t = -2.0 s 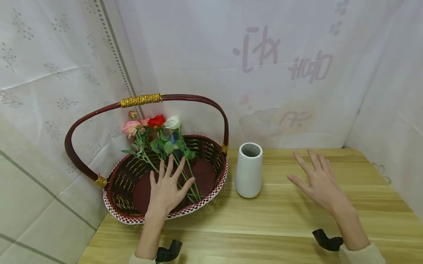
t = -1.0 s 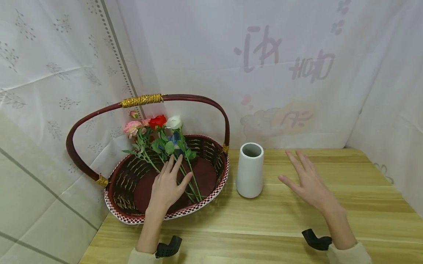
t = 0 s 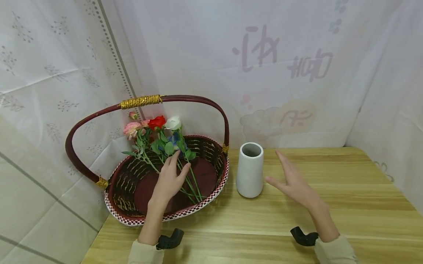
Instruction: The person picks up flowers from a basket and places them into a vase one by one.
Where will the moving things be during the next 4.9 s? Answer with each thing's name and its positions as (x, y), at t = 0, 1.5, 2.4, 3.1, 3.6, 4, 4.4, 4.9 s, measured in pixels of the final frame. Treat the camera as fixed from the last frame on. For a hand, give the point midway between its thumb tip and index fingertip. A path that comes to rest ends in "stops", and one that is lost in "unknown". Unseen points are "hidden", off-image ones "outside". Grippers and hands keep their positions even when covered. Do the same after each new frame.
right hand: (267, 165) (249, 168) stops

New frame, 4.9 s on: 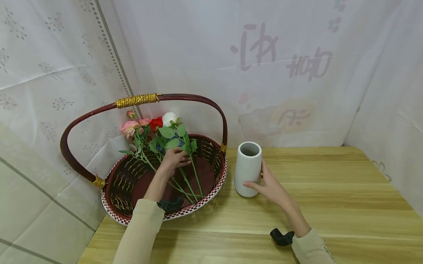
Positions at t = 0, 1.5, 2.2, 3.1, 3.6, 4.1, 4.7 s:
white rose with leafy stem: (183, 141) (179, 134) (181, 131) (178, 137) (178, 138) (178, 142) (174, 143)
left hand: (177, 149) (175, 137) (177, 138) (179, 144) (182, 146) (186, 149) (185, 148)

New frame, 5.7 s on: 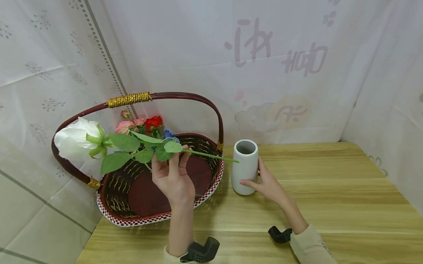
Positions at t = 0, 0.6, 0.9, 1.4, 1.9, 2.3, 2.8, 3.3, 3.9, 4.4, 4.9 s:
white rose with leafy stem: (157, 144) (162, 138) (165, 134) (171, 131) (180, 127) (192, 124) (203, 121) (212, 118) (232, 117) (236, 118) (244, 121)
left hand: (165, 147) (172, 140) (176, 138) (182, 134) (192, 132) (205, 131) (216, 131) (224, 131) (234, 137) (234, 138) (238, 140)

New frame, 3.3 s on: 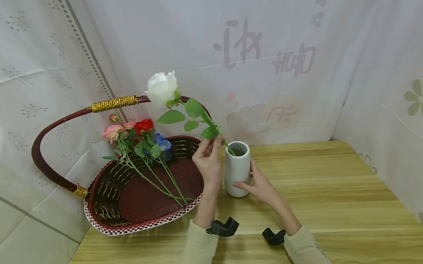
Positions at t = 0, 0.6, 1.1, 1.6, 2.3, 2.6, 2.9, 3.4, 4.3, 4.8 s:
white rose with leafy stem: (202, 120) (222, 119) (226, 120) (235, 123) (242, 125) (244, 127) (245, 129) stops
left hand: (214, 133) (225, 139) (225, 139) (230, 142) (233, 145) (234, 145) (235, 147) (233, 145) (233, 143) (230, 142)

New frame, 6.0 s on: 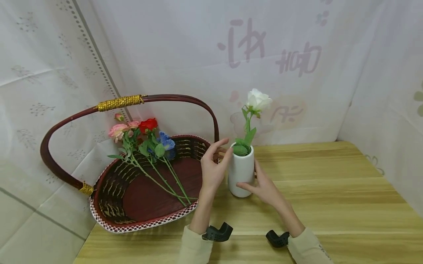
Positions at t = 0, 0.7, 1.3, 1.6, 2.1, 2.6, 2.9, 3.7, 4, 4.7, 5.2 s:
left hand: (225, 145) (219, 148) (208, 151) (202, 152) (194, 155) (180, 152) (174, 151) (158, 156) (157, 159) (156, 163) (159, 164)

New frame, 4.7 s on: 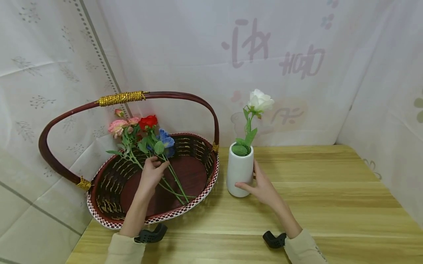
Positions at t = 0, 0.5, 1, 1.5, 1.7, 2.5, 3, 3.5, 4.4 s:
red rose with leafy stem: (159, 148) (159, 149) (159, 148) (157, 146) (160, 146) (155, 142) (153, 140) (152, 138) (160, 137)
left hand: (155, 160) (158, 162) (159, 163) (162, 163) (162, 160) (162, 154) (162, 152) (162, 148) (174, 147)

